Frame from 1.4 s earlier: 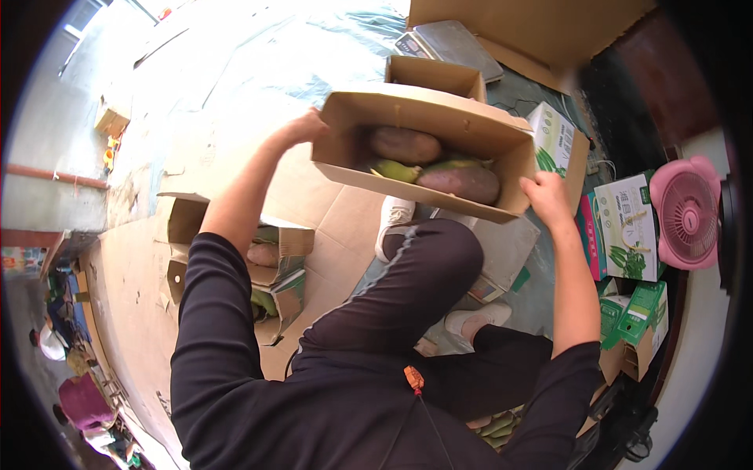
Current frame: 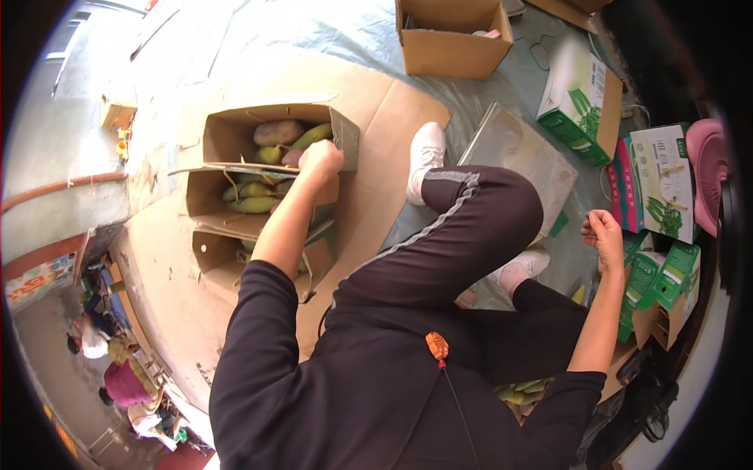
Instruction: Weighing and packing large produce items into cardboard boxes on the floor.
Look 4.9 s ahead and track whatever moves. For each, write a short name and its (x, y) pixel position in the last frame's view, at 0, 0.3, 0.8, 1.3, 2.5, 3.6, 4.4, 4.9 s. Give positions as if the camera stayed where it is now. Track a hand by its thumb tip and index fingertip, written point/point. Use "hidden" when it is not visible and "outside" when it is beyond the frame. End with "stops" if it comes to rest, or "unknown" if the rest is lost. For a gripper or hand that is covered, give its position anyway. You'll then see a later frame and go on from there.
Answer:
open cardboard box of brown and green produce: (280, 141) (282, 146) (282, 144) (282, 144) (282, 144) (282, 149) (269, 161) (329, 202)
green-flapped carton of radishes: (247, 197) (247, 197) (247, 197) (247, 197) (255, 217) (262, 229) (262, 229) hidden
open carton of green radishes: (233, 261) (233, 261) (233, 261) (260, 262) (223, 265) (268, 294) (268, 294) hidden
left hand: (341, 153)/(330, 156) (330, 170)/(316, 173) (367, 214)/(365, 191) (343, 269)/(327, 243) (280, 263)/(274, 259) (264, 181)/(266, 184) (246, 186)/(244, 182) (345, 113)/(356, 99)
right hand: (592, 213)/(588, 215) (586, 226)/(582, 226) (579, 220)/(575, 218) (579, 224)/(577, 221) (569, 227)/(568, 222) (568, 229)/(570, 222) (553, 216)/(558, 208) (548, 209)/(554, 199)

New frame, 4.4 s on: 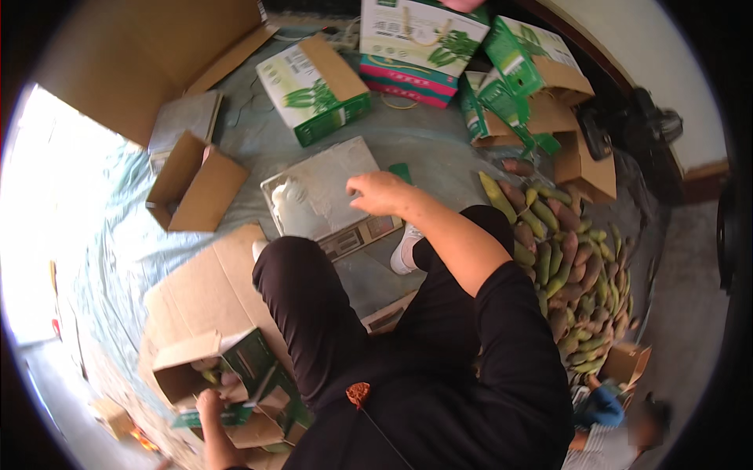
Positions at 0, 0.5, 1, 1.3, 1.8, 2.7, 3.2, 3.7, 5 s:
open cardboard box of brown and green produce: (214, 374) (215, 389) stops
green and white carton with yellow rope handles: (539, 65) (539, 65) (539, 65) (539, 65) (539, 65) (539, 65) (533, 65) (530, 78) (516, 46)
left hand: (220, 401)/(218, 400) (191, 322)/(187, 308) (248, 282)/(248, 265) (249, 273)/(245, 252) (252, 252)/(250, 239) (238, 252)/(236, 241) (250, 258)/(246, 249) (257, 258)/(255, 260) (246, 265)/(244, 258)
right hand: (350, 205)/(349, 193) (335, 212)/(333, 198) (356, 197)/(353, 187) (366, 173)/(366, 159) (403, 130)/(402, 122) (536, 95)/(533, 90) (548, 81)/(542, 86) (552, 92)/(552, 87) (527, 170)/(527, 148)

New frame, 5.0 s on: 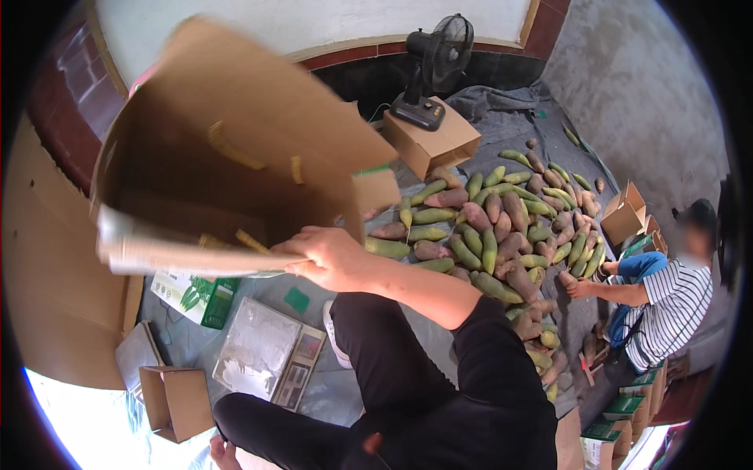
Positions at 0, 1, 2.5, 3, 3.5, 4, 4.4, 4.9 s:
green and white carton with yellow rope handles: (235, 170) (225, 353) (225, 351) (234, 346) (232, 353) (225, 350) (223, 340) (224, 346)
plump brown root vegetable: hidden hidden (453, 357) (444, 324) (283, 267) (229, 384) hidden hidden
left hand: (231, 434)/(227, 430) (258, 402)/(239, 383) (251, 399)/(245, 395) (259, 397)/(256, 392) (254, 398)/(253, 394) (252, 399)/(253, 398) (249, 395)/(247, 389) (252, 393)/(245, 391)
right hand: (291, 270)/(279, 254) (268, 354)/(266, 354) (457, 362)/(467, 345) (441, 335)/(447, 311) (293, 289)/(272, 245) (246, 389)/(230, 373) (227, 389)/(214, 375) (385, 245)/(384, 233)

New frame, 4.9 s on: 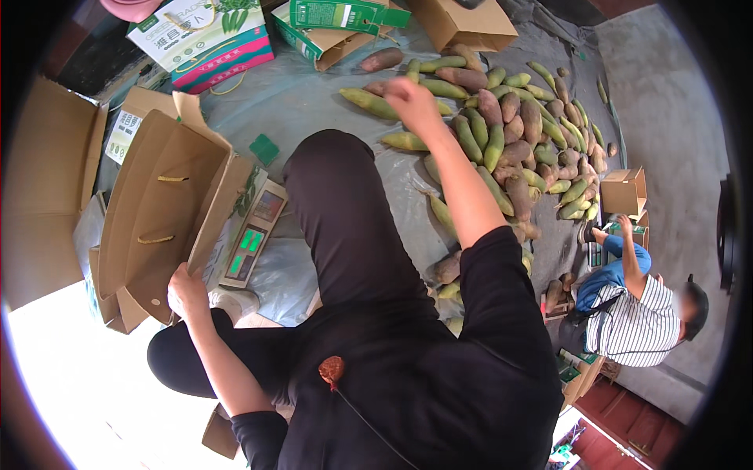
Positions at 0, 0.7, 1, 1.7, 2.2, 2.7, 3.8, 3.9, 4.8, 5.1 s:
thick green radish: (497, 193) (483, 184) (478, 187) (478, 203) (465, 197) (361, 69) (196, 237) stops
green radish with long root: (444, 215) (444, 215) (444, 215) (444, 215) (444, 215) (444, 215) (444, 215) (444, 215) (437, 218) (433, 227)
left hand: (198, 270)/(190, 267) (194, 275)/(187, 272) (191, 277)/(184, 275) (190, 279)/(183, 277) (190, 286)/(181, 278) (203, 279)/(203, 271) (198, 276)/(191, 271) stops
right hand: (386, 99)/(388, 86) (483, 197)/(493, 179) (483, 208)/(491, 187) (489, 210)/(489, 197) (468, 206)/(475, 190) (347, 95)/(356, 44) (314, 101)/(315, 79) (397, 120)/(401, 110) (434, 215)/(432, 202) (430, 223)/(430, 214)

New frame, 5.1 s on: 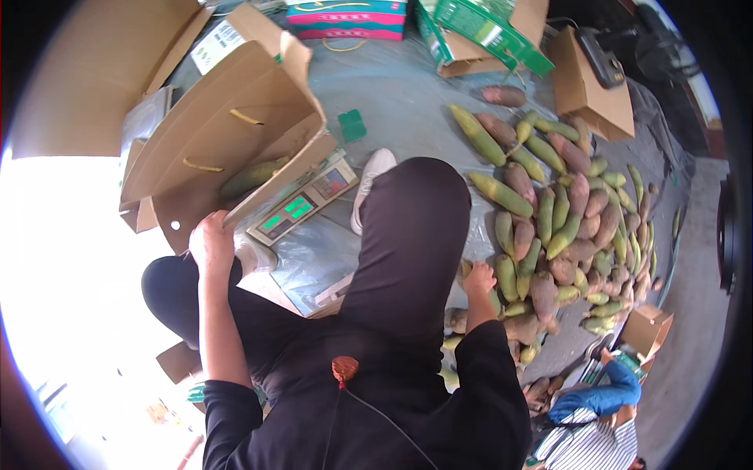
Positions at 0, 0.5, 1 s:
green radish with long root: (473, 280) (496, 247) (333, 87)
right hand: (472, 274)/(477, 266) (495, 256)/(504, 246) (435, 88)/(454, 29)

